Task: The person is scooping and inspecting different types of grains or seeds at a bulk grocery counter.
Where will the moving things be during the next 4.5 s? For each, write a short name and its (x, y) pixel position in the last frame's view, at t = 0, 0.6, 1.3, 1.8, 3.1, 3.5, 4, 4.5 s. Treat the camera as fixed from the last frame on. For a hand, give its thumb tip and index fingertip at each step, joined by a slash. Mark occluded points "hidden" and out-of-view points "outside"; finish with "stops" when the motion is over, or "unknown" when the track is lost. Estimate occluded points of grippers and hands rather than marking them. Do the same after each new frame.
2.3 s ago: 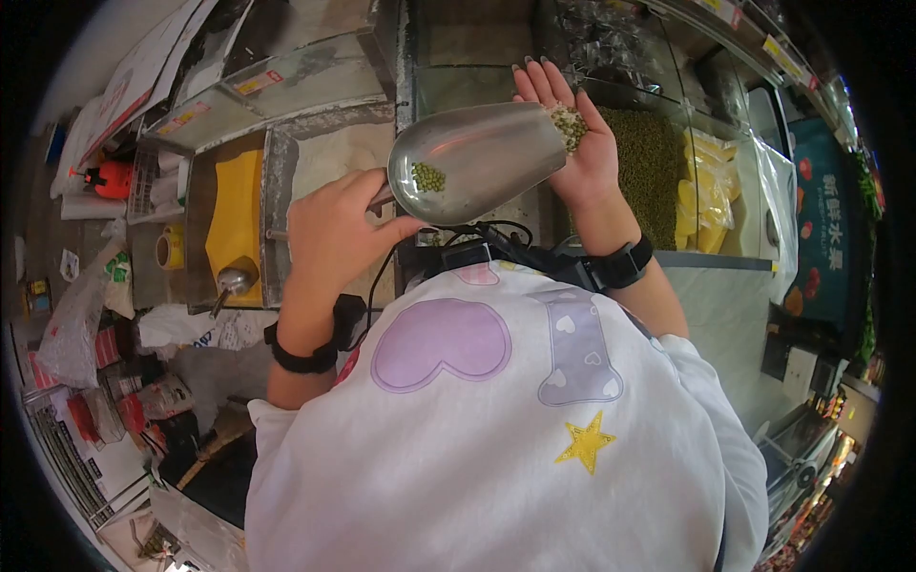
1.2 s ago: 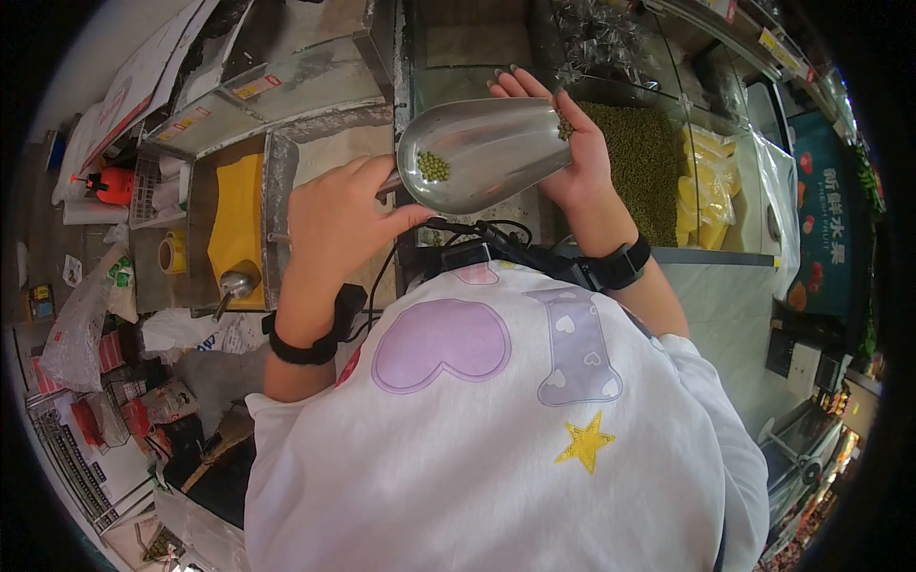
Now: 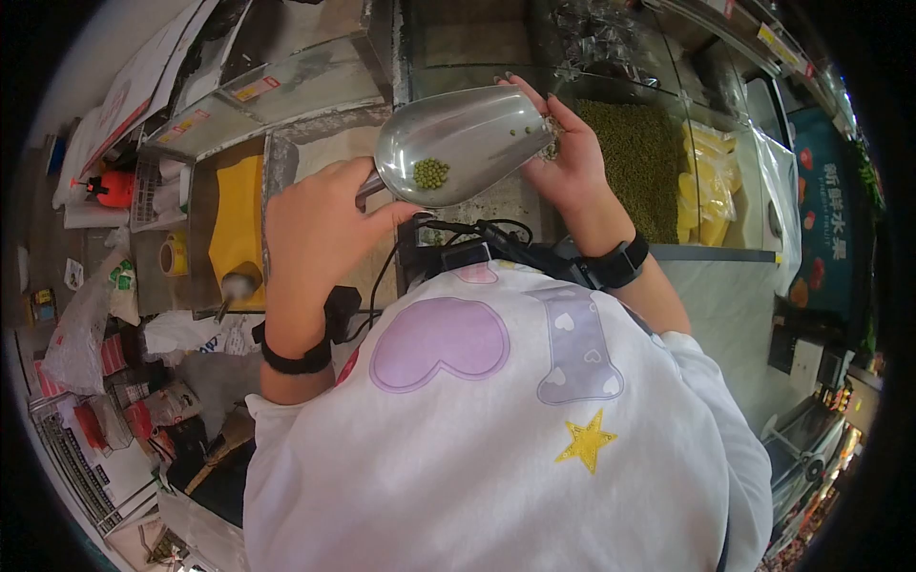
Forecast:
metal scoop: (455, 146) (442, 149) (433, 164) (411, 185) (576, 112) (611, 162) (526, 141) (516, 123)
handful of mixed mung beans and pale grains: (550, 140) (541, 136) (549, 146) (553, 152) (697, 201) (700, 194) (674, 146) (619, 107)
left hand: (409, 218)/(372, 179) (397, 219)/(361, 189) (403, 240)/(368, 228) (389, 266)/(354, 252) (541, 227)/(489, 221) (563, 249)/(514, 237) (474, 238)/(431, 196) (464, 199)/(425, 156)
right hand: (553, 98)/(511, 78) (547, 98)/(505, 80) (526, 136)/(508, 128) (557, 131)/(534, 119) (701, 197)/(693, 182) (712, 178)/(692, 153) (688, 101)/(695, 95) (626, 68)/(589, 33)

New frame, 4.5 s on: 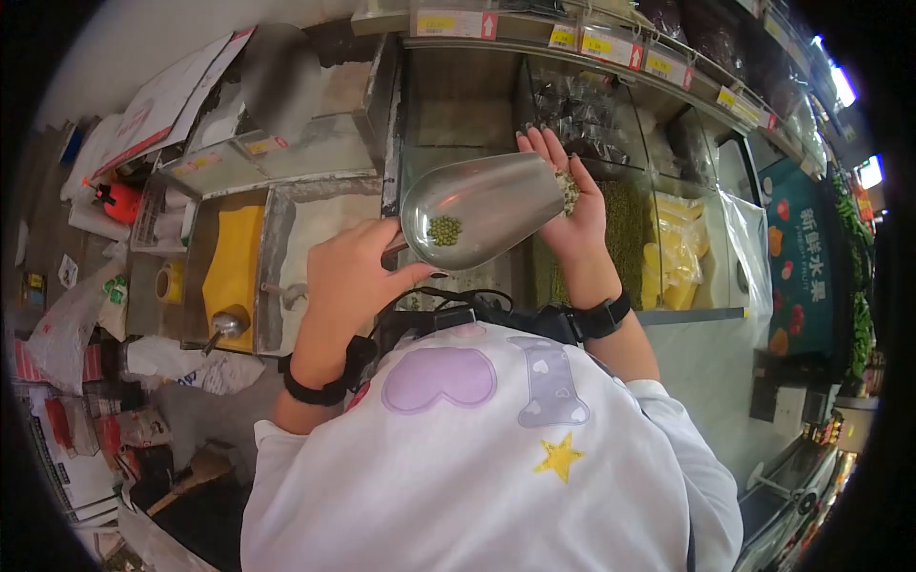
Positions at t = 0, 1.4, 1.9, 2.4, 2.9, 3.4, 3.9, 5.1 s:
metal scoop: (475, 210) (476, 205) (462, 207) (445, 197) (427, 197) (425, 202) (423, 205) (483, 222)
handful of mixed mung beans and pale grains: (567, 192) (554, 184) (543, 201) (534, 215) (521, 210) (505, 208) hidden hidden
left hand: (430, 271)/(402, 234) (434, 256)/(406, 227) (417, 256)/(393, 222) (409, 244)/(384, 220) (399, 243)/(367, 232) (399, 248)/(367, 237) (396, 250)/(364, 239) (464, 259)/(430, 249)
right hand: (575, 157)/(546, 128) (560, 155)/(522, 134) (526, 175)/(510, 154) (539, 188)/(519, 174) (542, 192)/(513, 188) (541, 190)/(510, 191) (541, 188)/(509, 193) (639, 234)/(632, 229)

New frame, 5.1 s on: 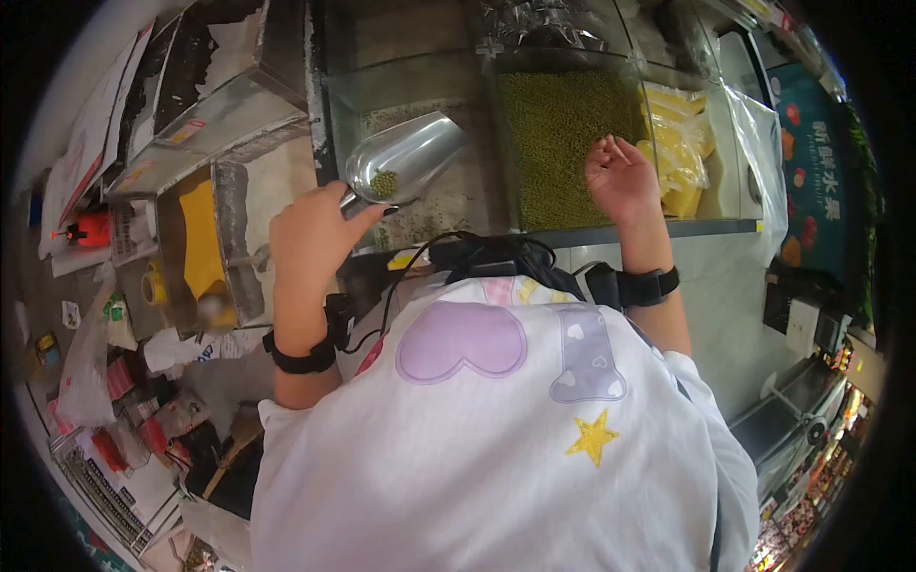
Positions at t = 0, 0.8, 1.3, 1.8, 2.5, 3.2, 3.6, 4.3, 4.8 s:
metal scoop: (399, 159) (574, 189) (484, 253) (423, 264) (468, 259) (475, 270) (475, 259) (483, 240) (517, 243)
left hand: (381, 211)/(342, 207) (570, 232)/(530, 230) (491, 310)/(454, 319) (429, 317)/(399, 320) (466, 317)/(439, 317) (473, 326)/(445, 329) (471, 312)/(442, 322) (472, 297)/(440, 297) (565, 315)/(532, 313)
right hand: (620, 140)/(610, 135) (673, 162)/(649, 152) (570, 201)/(557, 170) (562, 178)/(566, 178) (571, 170)/(563, 158) (608, 167)/(601, 154) (614, 144)/(615, 139) (784, 284)/(781, 230) (761, 407)/(772, 409)

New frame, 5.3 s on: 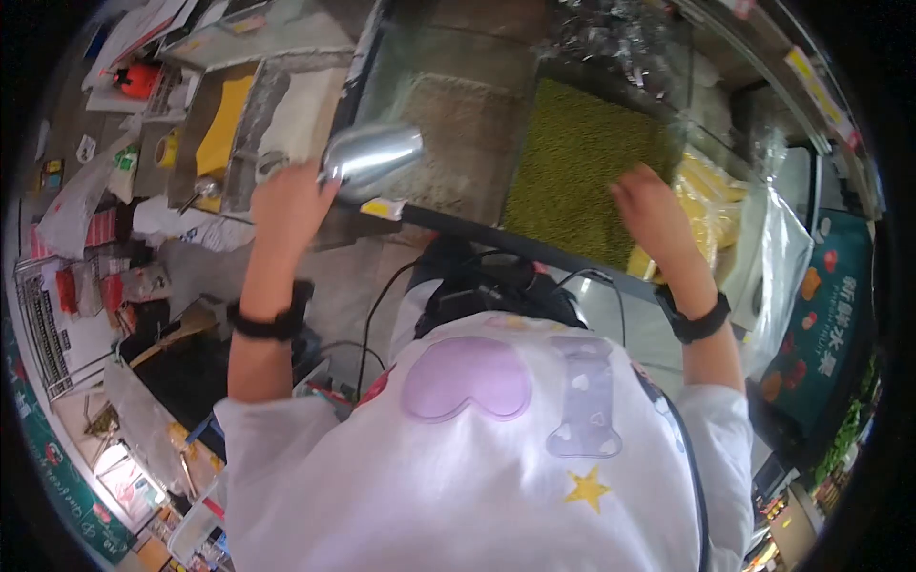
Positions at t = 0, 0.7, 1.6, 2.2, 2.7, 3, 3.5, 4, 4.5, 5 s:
metal scoop: (369, 157) (415, 160) (405, 158) (394, 160) (413, 166) (423, 150) (421, 169) (425, 163) (430, 171) (443, 162)
left hand: (336, 181)/(316, 177) (389, 160)/(395, 154) (381, 139)/(403, 143) (392, 120)/(396, 121) (419, 142)/(423, 136) (425, 124)/(427, 115) (418, 142)/(424, 142) (423, 126)/(423, 127) (432, 133)/(434, 134) (431, 127)/(427, 128)
right hand: (616, 197)/(626, 200) (561, 393)/(551, 404) (536, 411)/(528, 414) (531, 431)/(523, 434) (532, 441)/(526, 445) (531, 436)/(528, 437) (529, 432)/(524, 429) (528, 434)/(523, 433) (526, 435)/(522, 433) (549, 417)/(545, 416)

